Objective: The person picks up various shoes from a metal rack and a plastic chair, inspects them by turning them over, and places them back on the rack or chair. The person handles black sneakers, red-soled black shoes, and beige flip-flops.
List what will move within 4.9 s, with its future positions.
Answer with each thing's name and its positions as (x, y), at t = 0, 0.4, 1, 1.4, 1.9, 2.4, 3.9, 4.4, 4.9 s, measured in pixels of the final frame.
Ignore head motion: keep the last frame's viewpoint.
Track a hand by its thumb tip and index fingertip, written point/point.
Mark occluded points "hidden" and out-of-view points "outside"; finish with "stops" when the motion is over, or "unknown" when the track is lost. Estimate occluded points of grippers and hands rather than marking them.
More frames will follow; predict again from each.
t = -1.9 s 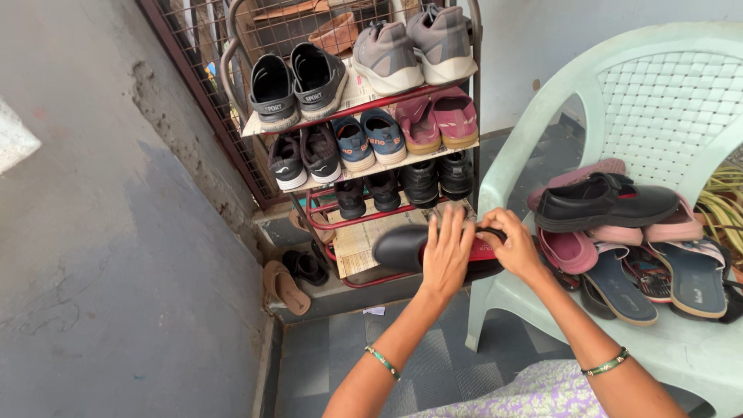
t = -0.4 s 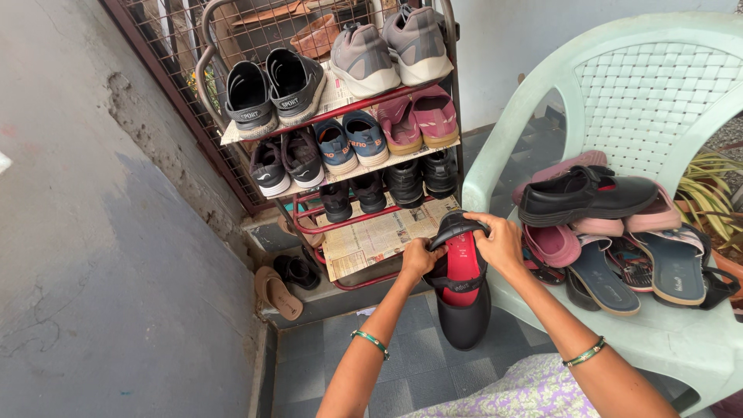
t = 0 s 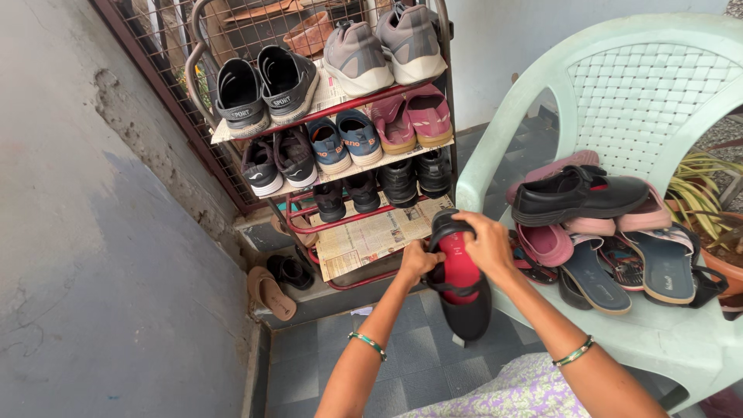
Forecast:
black Mary Jane shoe: (461, 276) (454, 280) (456, 283) (433, 289) (416, 302) (420, 303) (434, 311) (432, 313) (434, 307)
red insole: (460, 266) (453, 267) (454, 270) (432, 276) (415, 296) (415, 304) (426, 319) (425, 321) (417, 303)
left hand: (443, 257)/(429, 249) (438, 259)/(425, 244) (447, 258)/(431, 246) (420, 236)/(414, 248) (416, 256)/(411, 254) (419, 253)/(409, 259) (422, 271)/(417, 263) (426, 276)/(419, 262) (422, 273)/(407, 267)
right hand: (469, 232)/(457, 215) (467, 235)/(455, 217) (464, 238)/(452, 219) (439, 265)/(426, 258) (437, 292)/(416, 271) (426, 284)/(422, 276) (435, 296)/(420, 283) (432, 302)/(425, 293) (436, 294)/(431, 292)

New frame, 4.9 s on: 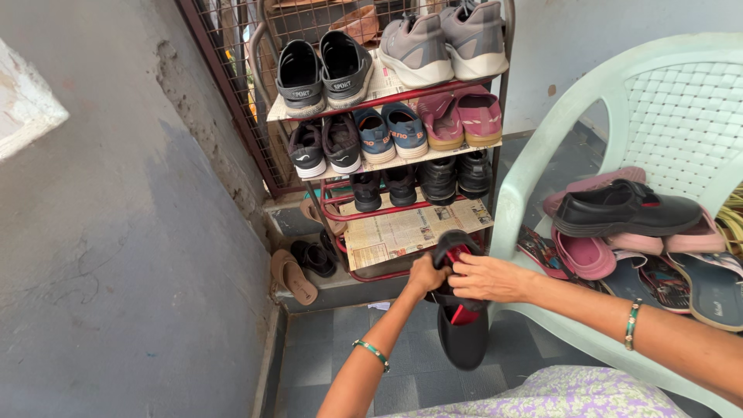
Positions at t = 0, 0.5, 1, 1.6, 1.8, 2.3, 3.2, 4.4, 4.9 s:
black Mary Jane shoe: (461, 304) (415, 272) (436, 234) (454, 232) (454, 233) (453, 229) (417, 216) (415, 214) (408, 235)
red insole: (462, 290) (544, 258) (566, 279) (552, 251) (560, 257) (557, 263) stops
left hand: (450, 270)/(433, 263) (404, 267)/(391, 250) (454, 243)/(467, 230) (466, 258)/(483, 257) (466, 259)/(484, 258) (468, 268)/(478, 262) (360, 229)/(389, 225) (371, 244)/(370, 248) (372, 243)/(372, 247)
right hand: (469, 290)/(465, 286) (549, 251)/(557, 241) (547, 286)/(548, 268) (556, 255)/(556, 247) (556, 258)/(559, 254) (477, 221)/(470, 217) (404, 239)/(446, 187) (477, 236)/(517, 203) (412, 261)/(413, 217)

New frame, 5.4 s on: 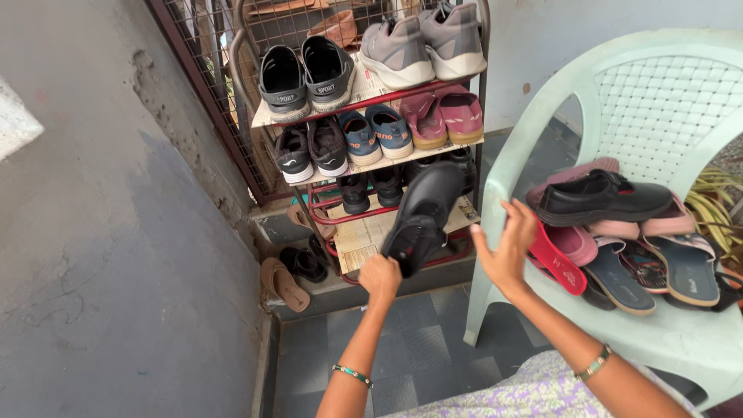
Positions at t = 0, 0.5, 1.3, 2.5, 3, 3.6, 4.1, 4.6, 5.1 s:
black Mary Jane shoe: (421, 218) (442, 222) (382, 231) (374, 242) (383, 245) (387, 236) (372, 251) (369, 253) (386, 259)
red insole: (554, 255) (536, 239) (446, 307) (377, 259) (385, 258) (392, 254) (379, 271) (376, 272) (389, 280)
left hand: (391, 257)/(383, 267) (430, 269)/(441, 285) (380, 289)/(388, 311) (392, 294)/(389, 305) (397, 293)/(394, 306) (402, 284)/(403, 301) (400, 291)/(374, 300) (391, 296)/(380, 293) (392, 296)/(379, 301)
right hand: (476, 229)/(506, 203) (543, 251)/(534, 229) (460, 311)/(433, 289) (382, 264)/(381, 242) (395, 276)/(393, 275) (414, 254)/(421, 256) (405, 269)/(411, 259) (411, 249)/(413, 238) (424, 245)/(430, 242)

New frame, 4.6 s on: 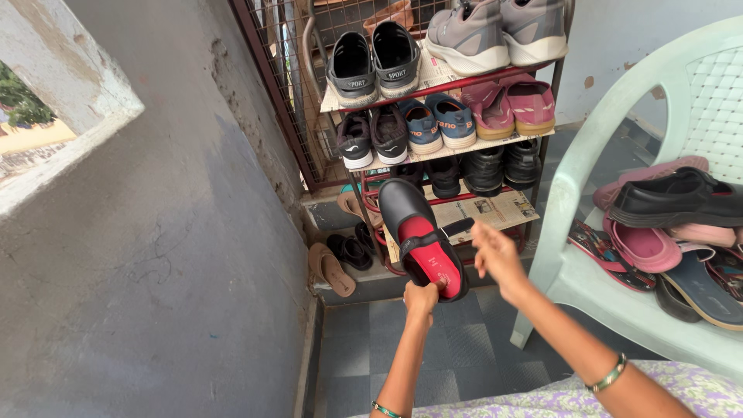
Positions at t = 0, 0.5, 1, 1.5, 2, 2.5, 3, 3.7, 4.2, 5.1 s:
black Mary Jane shoe: (421, 239) (438, 247) (442, 250) (454, 250) (510, 251) (524, 239) (486, 227) (406, 246) (404, 277) (412, 277)
black Mary Jane shoe: (681, 202) (681, 202) (681, 202) (681, 202) (709, 194) (685, 186) (565, 216) (459, 232) (448, 262) (491, 213)
red insole: (431, 258) (443, 267) (442, 250) (451, 279) (508, 267) (522, 256) (489, 248) (413, 267) (408, 289) (413, 280)
left hand: (443, 283)/(430, 280) (443, 283)/(428, 288) (419, 286)/(398, 267) (435, 286)/(425, 287) (488, 274)/(475, 284) (502, 262)/(489, 275) (471, 256)/(465, 267) (398, 280)/(399, 290) (396, 303)/(390, 313) (403, 292)/(397, 304)
right hand: (470, 235)/(471, 225) (483, 233)/(487, 231) (467, 247)/(488, 265) (441, 245)/(460, 261) (611, 198)/(656, 164) (607, 213)/(618, 207) (567, 295)/(555, 282) (491, 301)/(475, 291) (476, 324)/(474, 315) (489, 238)/(490, 226)

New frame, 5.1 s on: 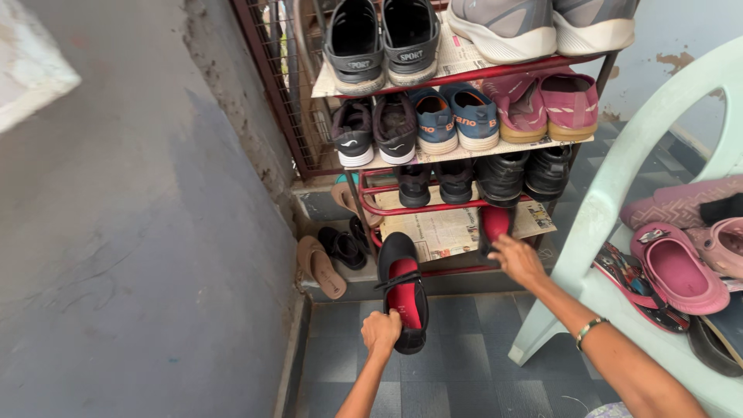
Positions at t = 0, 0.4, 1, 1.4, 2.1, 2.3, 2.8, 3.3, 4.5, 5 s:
black Mary Jane shoe: (403, 293) (418, 282) (443, 260) (467, 232) (469, 226) stops
black Mary Jane shoe: (497, 226) (512, 224) stops
red insole: (404, 297) (420, 286) (443, 262) (466, 223) (468, 214) stops
beige flip-flop: (354, 201) (354, 201) (354, 201) (354, 201) (354, 201) (354, 201) (351, 202) (372, 201) (403, 220) (403, 220)
newspaper shelf liner: (461, 229) (461, 229) (461, 229) (461, 229) (461, 229) (461, 229) (448, 230) (444, 233) (455, 228) (455, 228)
left hand: (392, 310)/(384, 321) (408, 299)/(400, 311) (438, 279)/(417, 277) (451, 299)/(410, 264) (428, 305)/(399, 273) (404, 283)/(379, 268) (400, 261)/(403, 271) (387, 253)/(392, 257) (331, 306)/(335, 306) (338, 301)/(348, 309)
right hand: (492, 255)/(494, 241) (510, 236)/(513, 224) (448, 285)/(447, 283) (472, 233)/(474, 233) (426, 273)/(429, 261) (406, 269)/(411, 257) (370, 215)/(375, 226) (400, 215)/(399, 218) (357, 291)/(358, 290) (339, 293)/(341, 304)

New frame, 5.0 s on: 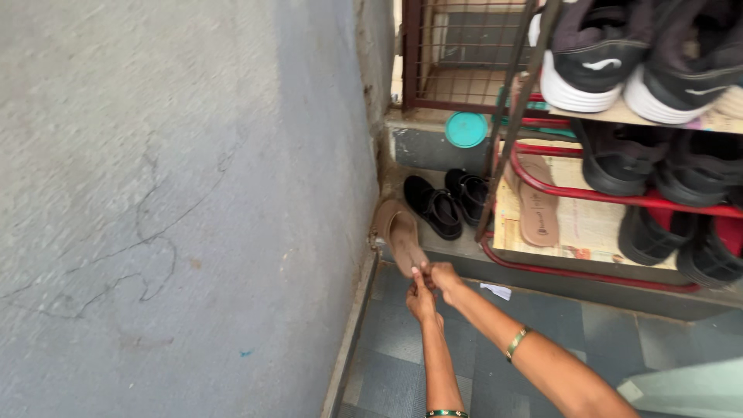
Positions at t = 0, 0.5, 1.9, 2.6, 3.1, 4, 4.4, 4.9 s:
beige flip-flop: (401, 238) (420, 237) (554, 322) (460, 251) (470, 263) (560, 161) (534, 150) (524, 144)
beige flip-flop: (536, 199) (527, 195) (610, 301) (550, 190) (527, 150) (530, 188) stops
left hand: (417, 271)/(425, 282) (436, 280)/(441, 288) (541, 393)/(539, 380) (471, 324)/(472, 324) (479, 334)/(482, 332) (561, 301)/(503, 282) (531, 292)/(489, 277) (525, 294)/(489, 279)
right hand: (419, 260)/(416, 272) (510, 227)/(558, 219) (617, 384)/(602, 356) (564, 239)/(546, 235) (542, 170)/(546, 167) (561, 167)/(553, 168) (545, 135)/(542, 137) (559, 159)/(560, 148)

